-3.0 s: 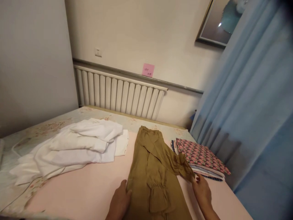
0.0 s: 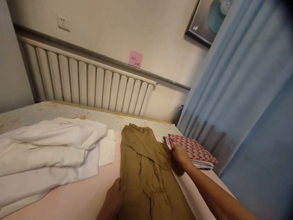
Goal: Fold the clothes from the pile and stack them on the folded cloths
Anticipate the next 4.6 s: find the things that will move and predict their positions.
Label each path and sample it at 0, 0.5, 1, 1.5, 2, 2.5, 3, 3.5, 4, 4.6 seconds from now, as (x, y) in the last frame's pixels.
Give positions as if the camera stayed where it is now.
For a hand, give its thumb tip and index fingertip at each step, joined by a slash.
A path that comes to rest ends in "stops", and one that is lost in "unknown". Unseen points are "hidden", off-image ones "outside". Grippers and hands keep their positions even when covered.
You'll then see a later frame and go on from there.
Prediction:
right hand: (175, 149)/(173, 150) (157, 163)/(154, 165) (145, 208)/(143, 185) (154, 198)/(150, 190) (157, 192)/(151, 190) (156, 194)/(151, 187) (155, 193)/(150, 186) (158, 190)/(152, 188) (140, 160)/(140, 151) (139, 161)/(140, 152)

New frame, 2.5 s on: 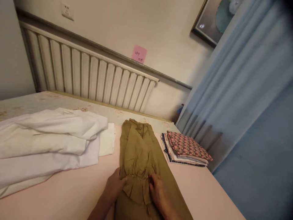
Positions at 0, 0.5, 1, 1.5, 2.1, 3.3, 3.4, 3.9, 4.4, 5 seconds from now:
left hand: (124, 178)/(125, 169) (124, 178)/(125, 169) (124, 179)/(125, 169) (124, 179)/(125, 169) (124, 180)/(125, 170) (127, 176)/(130, 172) (129, 182)/(132, 180) (124, 191)/(127, 185) (129, 187)/(128, 181) (120, 188)/(126, 185)
right hand: (152, 184)/(148, 178) (151, 184)/(147, 177) (155, 181)/(149, 179) (139, 153)/(139, 145) (138, 154)/(139, 146) (133, 163)/(132, 156) stops

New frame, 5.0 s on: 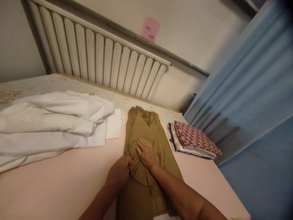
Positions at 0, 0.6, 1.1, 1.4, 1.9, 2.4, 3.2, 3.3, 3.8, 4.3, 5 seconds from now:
left hand: (125, 169)/(130, 167) (122, 173)/(128, 173) (128, 154)/(129, 156) (135, 164)/(137, 164) (127, 156)/(130, 155) (126, 171)/(134, 163) (132, 164)/(135, 160) (132, 164)/(135, 160) (132, 161)/(136, 154) (135, 161)/(139, 155) (130, 162)/(133, 156)

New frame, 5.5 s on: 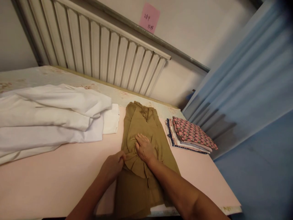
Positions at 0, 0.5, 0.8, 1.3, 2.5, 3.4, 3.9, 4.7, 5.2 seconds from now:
left hand: (120, 159)/(125, 161) (122, 157)/(123, 163) (121, 157)/(123, 161) (122, 150)/(124, 150) (132, 159)/(133, 159) stops

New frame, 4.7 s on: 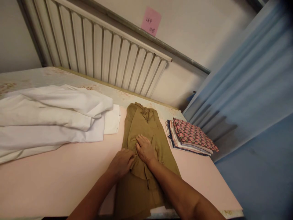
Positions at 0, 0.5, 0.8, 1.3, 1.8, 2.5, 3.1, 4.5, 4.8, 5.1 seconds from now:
olive green blouse: (145, 152) (144, 152) (144, 153) (146, 154) (149, 155) stops
left hand: (132, 158)/(133, 160) (132, 159)/(133, 160) (132, 158)/(133, 159) (129, 158)/(131, 155) (121, 160)/(121, 157) (121, 165)/(121, 161) stops
right hand: (138, 144)/(135, 137) (138, 144)/(135, 137) (137, 144)/(135, 137) (152, 152)/(150, 144) (182, 167)/(179, 161) (182, 167)/(177, 162) stops

